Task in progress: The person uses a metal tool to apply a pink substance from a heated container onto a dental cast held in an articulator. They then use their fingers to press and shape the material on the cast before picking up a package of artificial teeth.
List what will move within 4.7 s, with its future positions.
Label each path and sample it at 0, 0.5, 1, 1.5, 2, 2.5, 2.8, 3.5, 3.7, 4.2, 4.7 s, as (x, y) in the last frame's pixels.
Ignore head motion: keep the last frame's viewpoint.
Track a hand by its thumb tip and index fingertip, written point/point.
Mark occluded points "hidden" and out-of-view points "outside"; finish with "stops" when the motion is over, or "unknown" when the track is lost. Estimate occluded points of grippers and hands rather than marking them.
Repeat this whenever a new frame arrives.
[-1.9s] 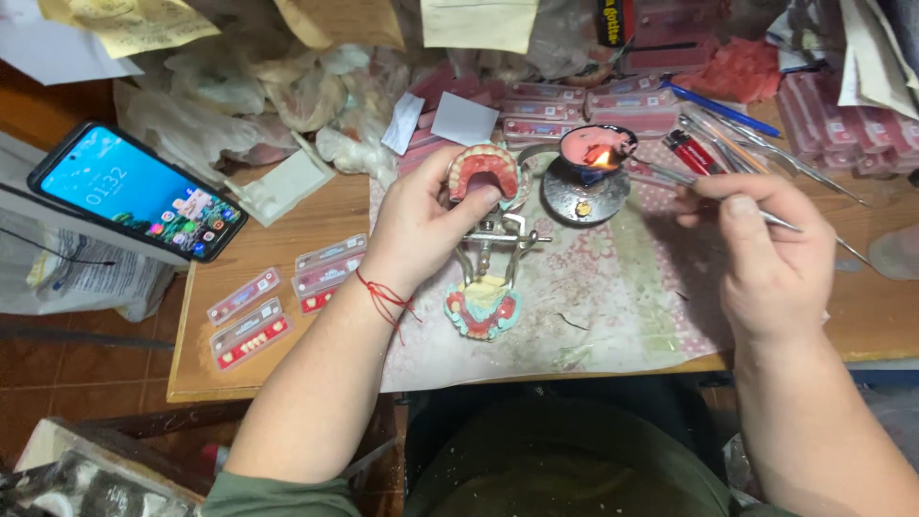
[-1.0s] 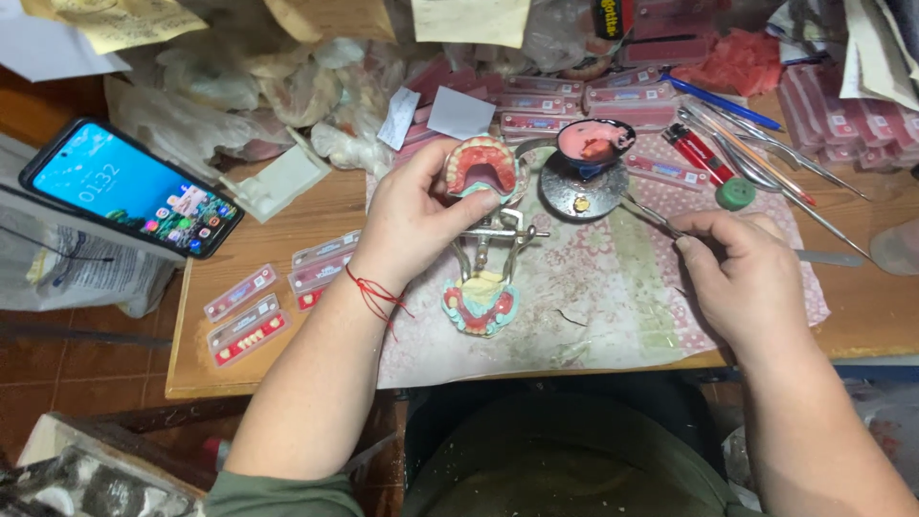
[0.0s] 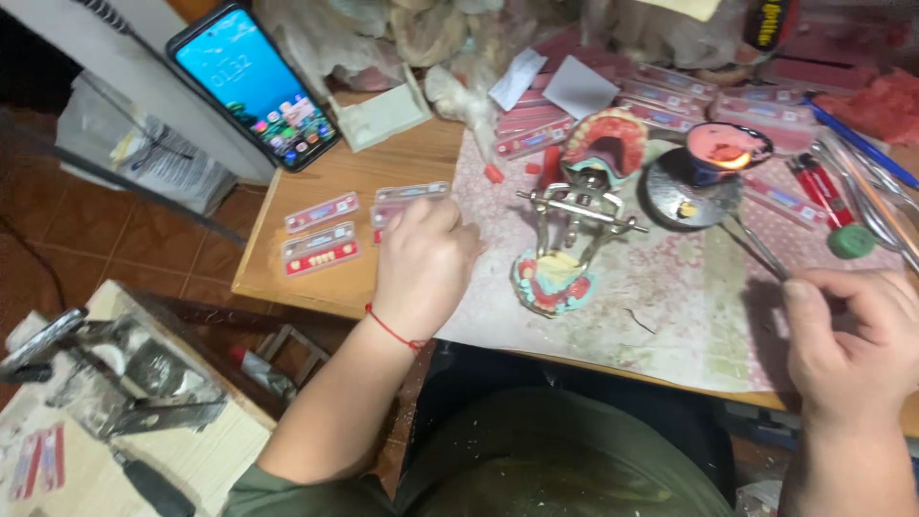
left hand: (485, 236)/(457, 248) (520, 253)/(516, 261) (585, 274)/(551, 259) (596, 273)/(565, 253) (572, 326)/(553, 237) (567, 323)/(552, 229) stops
right hand: (797, 273)/(798, 281) (710, 312)/(711, 307) (596, 289)/(581, 264) (598, 288)/(595, 280) (585, 297)/(571, 284) (583, 298)/(571, 289) stops

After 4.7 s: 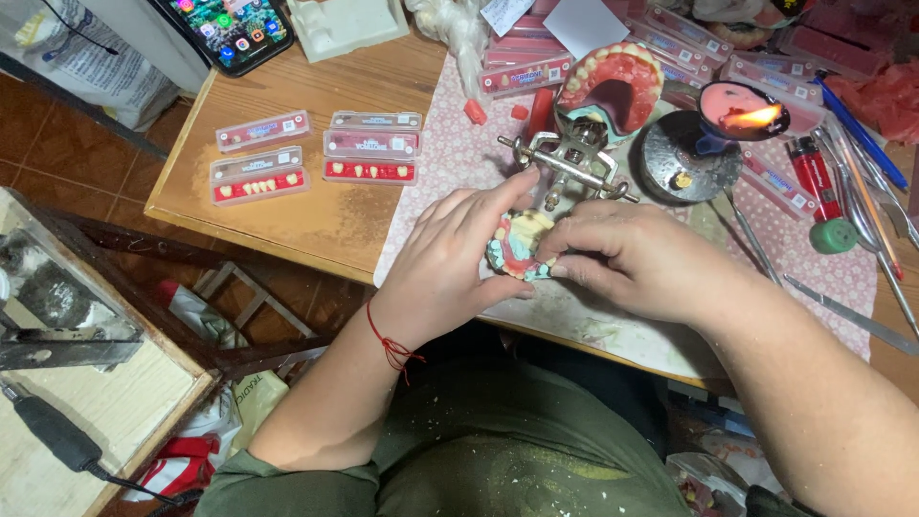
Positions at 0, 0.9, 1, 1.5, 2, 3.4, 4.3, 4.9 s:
metal wax spatula: (754, 244) (754, 244) (754, 244) (754, 244) (754, 244) hidden (761, 291) (782, 297)
round metal alcohol burner: (688, 158) (688, 158) (688, 158) (688, 158) (688, 158) (688, 172) (680, 205) (680, 205)
left hand: (530, 296)/(531, 181) (529, 299)/(530, 180) (528, 299)/(532, 180) (531, 300)/(531, 179) (530, 300)/(530, 178) (531, 304)/(524, 176) (527, 307)/(508, 177) (610, 156)/(584, 12)
right hand: (552, 270)/(542, 265) (554, 273)/(534, 248) (553, 272)/(540, 263) (550, 273)/(534, 262) (554, 272)/(536, 260) (657, 227)/(729, 121) (758, 305)/(783, 303) (743, 321)/(792, 285)

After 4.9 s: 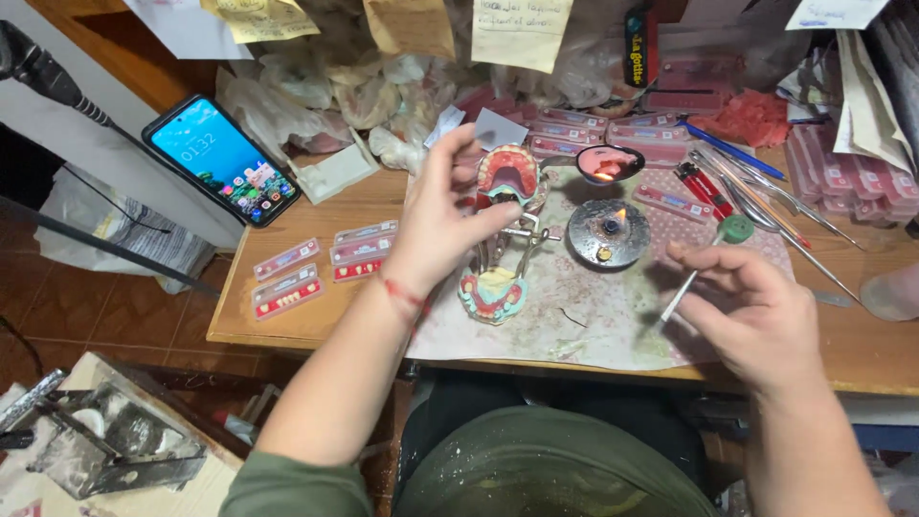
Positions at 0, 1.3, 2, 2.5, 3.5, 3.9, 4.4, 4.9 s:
metal articulator with dental casts: (501, 234) (497, 235) (507, 299) (505, 302) stops
metal wax spatula: (689, 279) (707, 252) (722, 254) (638, 276) (630, 287) (623, 281) (612, 305) (565, 335)
left hand: (517, 212)/(474, 133) (520, 188)/(511, 161) (544, 249)/(544, 230) (553, 261)/(550, 248) (550, 262)/(553, 237) (551, 263)/(555, 239) (546, 268)/(548, 249) (545, 267)/(546, 247)
right hand: (668, 304)/(689, 267) (693, 233)/(664, 222) (714, 234)/(683, 234) (607, 273)/(629, 283) (589, 281)/(616, 291) (584, 278)/(607, 285) (575, 284)/(598, 307) (544, 288)/(560, 323)

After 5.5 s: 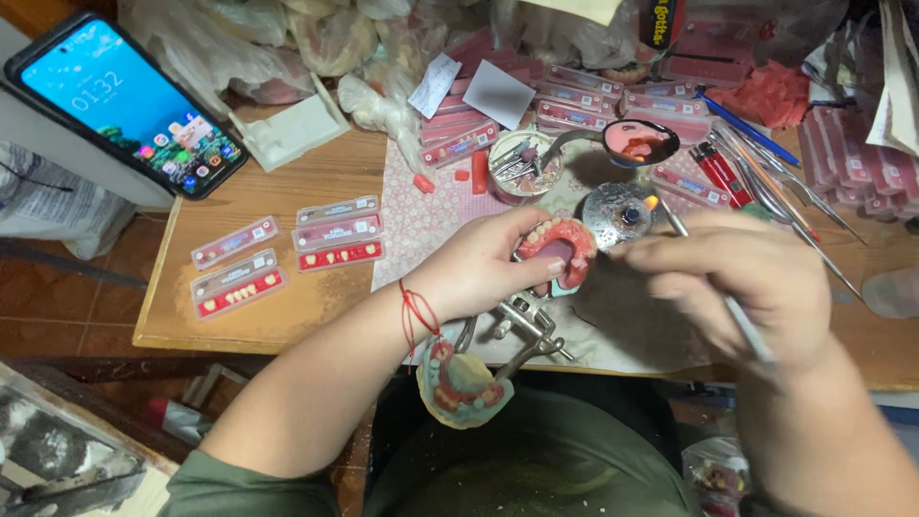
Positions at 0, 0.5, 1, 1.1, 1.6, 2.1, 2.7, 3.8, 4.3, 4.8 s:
metal articulator with dental casts: (517, 322) (512, 321) (509, 327) (509, 327) (511, 316) (497, 250) (503, 242) (501, 248) (504, 256) (510, 245)
metal wax spatula: (718, 290) (603, 279) (567, 281) (563, 282) (836, 132) (749, 106) (750, 114) (689, 263) (707, 264) (698, 245)
left hand: (559, 263)/(563, 246) (567, 272)/(559, 250) (550, 275)/(555, 256) (546, 277)/(569, 237) (553, 263)/(545, 250) (510, 192)/(496, 144) (521, 190)/(510, 147) (517, 211)/(511, 160) (519, 238)/(503, 160) (387, 353)/(372, 329)
right hand: (656, 289)/(636, 261) (585, 272)/(596, 280) (557, 269)/(563, 281) (549, 270)/(563, 284) (727, 138)/(801, 146) (675, 126)/(746, 92) (710, 107)/(748, 93) (698, 272)/(710, 269) (751, 265)/(743, 291) (659, 379)/(640, 340)

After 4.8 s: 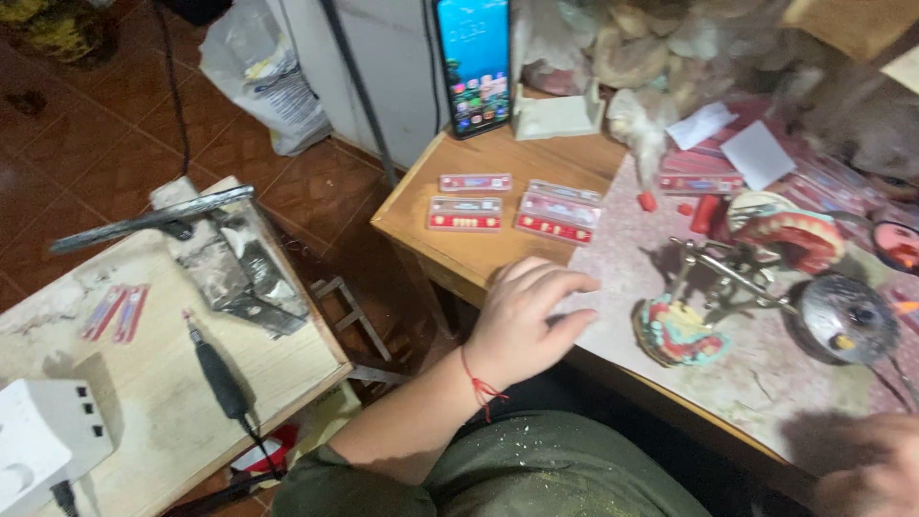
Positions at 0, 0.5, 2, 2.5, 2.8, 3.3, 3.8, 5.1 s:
clear case of artificial teeth on red strip: (557, 220) (557, 220) (509, 162) (575, 192) stops
clear case of artificial teeth on red strip: (563, 194) (563, 194) (571, 195) (541, 255) (549, 250) (560, 249) (559, 248) (574, 229)
left hand: (595, 312)/(591, 288) (458, 239)/(452, 196) (489, 186)/(500, 146) (520, 271)/(525, 254) (532, 272)/(539, 242) (545, 252)/(542, 248) (538, 252)/(544, 253) (541, 239)/(540, 229)
right hand: (785, 492)/(780, 443) (482, 316)/(517, 229) (487, 263)/(552, 203) (549, 317)/(544, 258) (548, 308)/(546, 264) (555, 306)/(555, 263) (559, 306)/(561, 263) (544, 304)/(573, 261)

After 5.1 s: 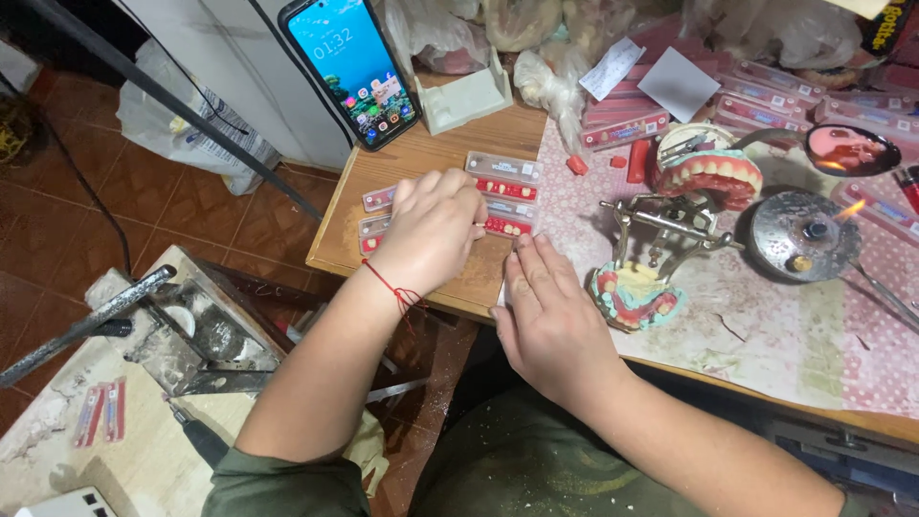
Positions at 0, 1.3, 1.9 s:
left hand: (479, 235)/(474, 226) (614, 484)/(610, 464) outside
right hand: (494, 306)/(510, 255) (601, 466)/(599, 470) outside/(619, 516)

